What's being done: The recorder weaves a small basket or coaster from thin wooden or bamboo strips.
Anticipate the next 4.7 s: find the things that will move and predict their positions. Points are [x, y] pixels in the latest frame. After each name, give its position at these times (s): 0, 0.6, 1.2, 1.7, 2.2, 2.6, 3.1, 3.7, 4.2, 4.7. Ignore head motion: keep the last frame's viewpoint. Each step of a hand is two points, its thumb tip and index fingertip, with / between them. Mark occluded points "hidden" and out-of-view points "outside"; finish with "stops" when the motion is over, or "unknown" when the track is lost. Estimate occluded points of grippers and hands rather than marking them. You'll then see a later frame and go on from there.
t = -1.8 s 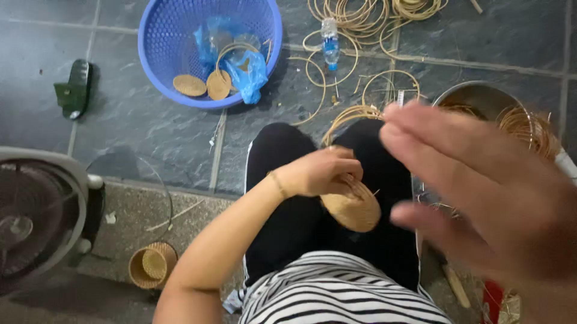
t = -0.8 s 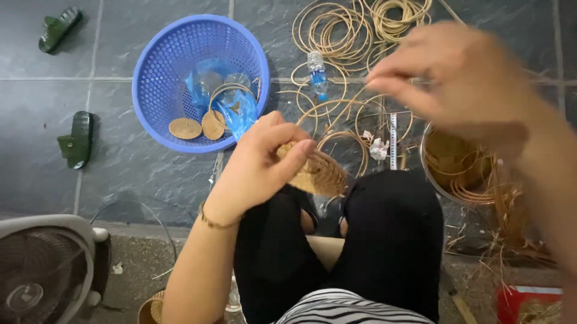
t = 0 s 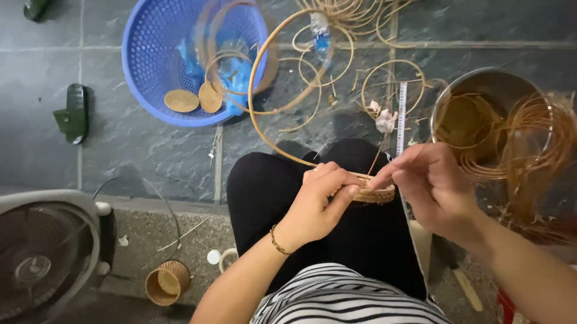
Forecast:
oval woven rattan basket in progress: [364, 191] [350, 194] [352, 201] [357, 190] [354, 189] [349, 185] [355, 202] [359, 194] [357, 192] [363, 196]
thick coiled rattan cane: [279, 67] [305, 88] [321, 89] [309, 83] [307, 89] [321, 88] [321, 81] [313, 94] [319, 96] [324, 93]
thin rattan weaving strip: [379, 155] [367, 216] [325, 214] [354, 163] [375, 142] [361, 161] [337, 221] [357, 162] [366, 151] [351, 185]
left hand: [355, 192]/[358, 189] [343, 191]/[350, 189] [332, 192]/[339, 190] [342, 185]/[345, 182] [345, 180]/[349, 178] [344, 179]/[349, 177] [336, 196]/[339, 194] [350, 189]/[351, 186] [351, 185]/[356, 180] [344, 189]/[350, 187]
right hand: [398, 177]/[400, 167] [372, 200]/[362, 193] [350, 188]/[340, 188] [477, 127]/[468, 116] [370, 185]/[375, 168] [359, 211]/[357, 205] [365, 181]/[355, 185] [443, 110]/[445, 106] [382, 182]/[388, 166] [378, 184]/[368, 183]

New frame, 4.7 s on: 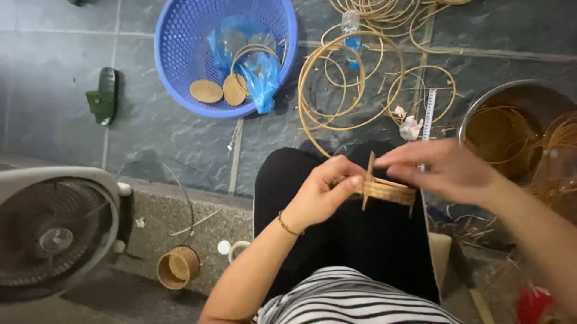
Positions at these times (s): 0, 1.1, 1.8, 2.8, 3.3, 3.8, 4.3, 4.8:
oval woven rattan basket in progress: [380, 190] [384, 188] [378, 184] [381, 190] [376, 188] [370, 181] [372, 195] [369, 191]
thick coiled rattan cane: [348, 83] [348, 86] [354, 86] [361, 80] [354, 80] [345, 90] [358, 74] [352, 92]
thin rattan weaving strip: [369, 178] [381, 153] [391, 177] [391, 153] [382, 139] [371, 182] [349, 216] [386, 161]
left hand: [361, 182]/[368, 180] [371, 187]/[374, 184] [373, 180]/[379, 178] [360, 184]/[367, 184] [364, 179]/[367, 178] [363, 176]/[367, 176] [353, 196]/[359, 195] [354, 176]/[362, 180]
right hand: [397, 179]/[386, 177] [436, 150]/[432, 139] [383, 213]/[391, 197] [405, 145]/[397, 145] [403, 165]/[403, 154] [373, 204]/[373, 197] [377, 186]/[364, 184] [415, 140]/[416, 139]

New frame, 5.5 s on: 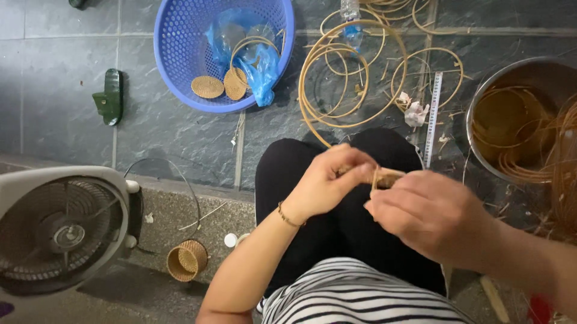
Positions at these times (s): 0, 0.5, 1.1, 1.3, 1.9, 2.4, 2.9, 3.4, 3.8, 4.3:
oval woven rattan basket in progress: [377, 176] [372, 175] [375, 177] [381, 181] [370, 178] [367, 178] [371, 182] [374, 192] [377, 181] [380, 182]
thick coiled rattan cane: [352, 76] [348, 78] [319, 75] [325, 73] [325, 75] [366, 68] [355, 80] [364, 66] [359, 66] [354, 69]
thin rattan weaving strip: [375, 180] [376, 168] [418, 165] [413, 170] [404, 162] [356, 165] [360, 177] [355, 208] [378, 159] [386, 152]
left hand: [368, 167]/[372, 164] [368, 168]/[372, 167] [346, 148]/[370, 167] [373, 181]/[375, 179] [337, 150]/[358, 152] [348, 173]/[349, 167] [353, 173]/[355, 173] [360, 188]/[366, 187] [358, 176]/[368, 176] [372, 180]/[375, 174]
right hand: [378, 210]/[378, 200] [378, 197]/[378, 187] [408, 195]/[397, 172] [405, 199]/[394, 176] [398, 199]/[392, 173] [378, 170]/[371, 154] [370, 166]/[365, 159] [378, 185]/[365, 182] [385, 166]/[379, 165] [398, 149]/[395, 144]

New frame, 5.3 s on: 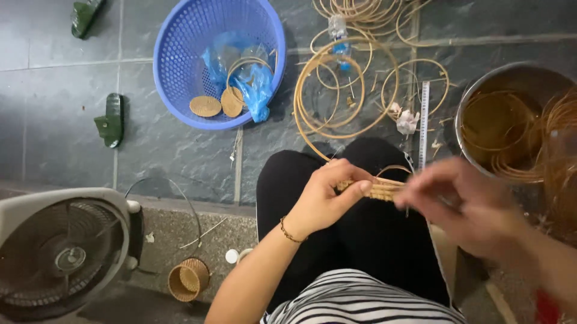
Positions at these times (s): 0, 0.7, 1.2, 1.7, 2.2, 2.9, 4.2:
oval woven rattan basket in progress: [374, 189] [370, 187] [369, 191] [355, 184] [377, 194] [371, 192] [371, 189]
thin rattan weaving strip: [393, 167] [387, 172] hidden hidden hidden hidden [381, 168]
right hand: [417, 208]/[415, 201] [379, 220]/[386, 212] [382, 195]/[369, 187] [376, 201]/[367, 183] [384, 188]/[375, 173] [370, 179]/[372, 187] [392, 184]/[397, 169]

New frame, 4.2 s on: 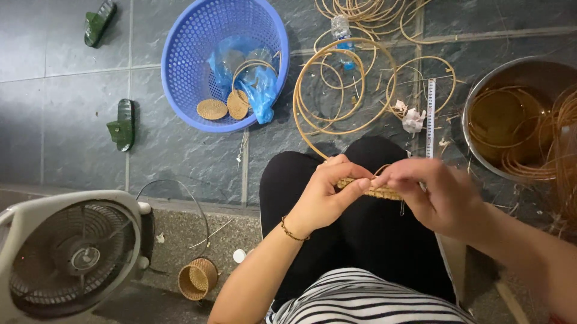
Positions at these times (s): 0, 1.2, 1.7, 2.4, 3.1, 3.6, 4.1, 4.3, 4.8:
oval woven rattan basket in progress: [373, 189] [377, 190] [373, 193] [382, 209] [329, 194] [329, 247] [329, 257] stops
thick coiled rattan cane: [344, 87] [349, 91] [353, 88] [367, 84] [314, 86] [385, 116] [413, 101] stops
thin rattan weaving strip: hidden hidden hidden hidden hidden hidden hidden [570, 166] [524, 170]
bundle of orange rattan strips: [554, 140] [554, 140] [554, 140] [554, 140] [554, 140] [570, 128] [568, 103] outside outside
left hand: [368, 186]/[371, 181] [372, 188]/[371, 184] [372, 192]/[375, 187] [373, 214]/[379, 205] [340, 222]/[342, 212] [332, 229]/[351, 225] [533, 168]/[541, 162] outside [548, 156]/[533, 156]
right hand: [394, 184]/[399, 168] [388, 188]/[382, 176] [386, 204]/[377, 185] [383, 207]/[339, 163] [345, 247]/[339, 215] [550, 108]/[574, 114] [556, 158]/[555, 152] [547, 180]/[544, 172] [510, 186]/[514, 180]

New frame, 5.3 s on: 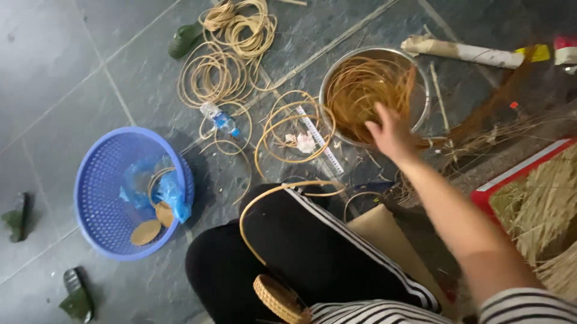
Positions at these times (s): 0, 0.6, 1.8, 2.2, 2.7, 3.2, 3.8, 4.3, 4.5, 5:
thin rattan weaving strip: [294, 176] [167, 221] [137, 280] [225, 253] [239, 264] [248, 260] [236, 290] [226, 261] [240, 265] [266, 273]
bundle of orange rattan strips: [371, 97] [252, 216] stops
knife with wooden handle: hidden hidden [248, 204] [282, 264] [301, 262] [308, 259] hidden hidden hidden hidden
left hand: [48, 192]/[66, 185] [162, 229]/[169, 218] [214, 268]/[163, 250] [223, 261]/[228, 255] [234, 271]/[247, 267] [248, 274]/[250, 270] [231, 277]/[224, 276] [240, 294]/[233, 288] [223, 293]/[218, 274] [244, 290]/[240, 282]
right hand: [368, 125]/[371, 116] [405, 191]/[411, 185] [212, 203]/[210, 202] [260, 250]/[231, 230] [269, 262]/[235, 237] [278, 254]/[246, 229] [427, 231]/[428, 224] [267, 290]/[260, 286] [261, 269]/[255, 263] [261, 277]/[258, 273]

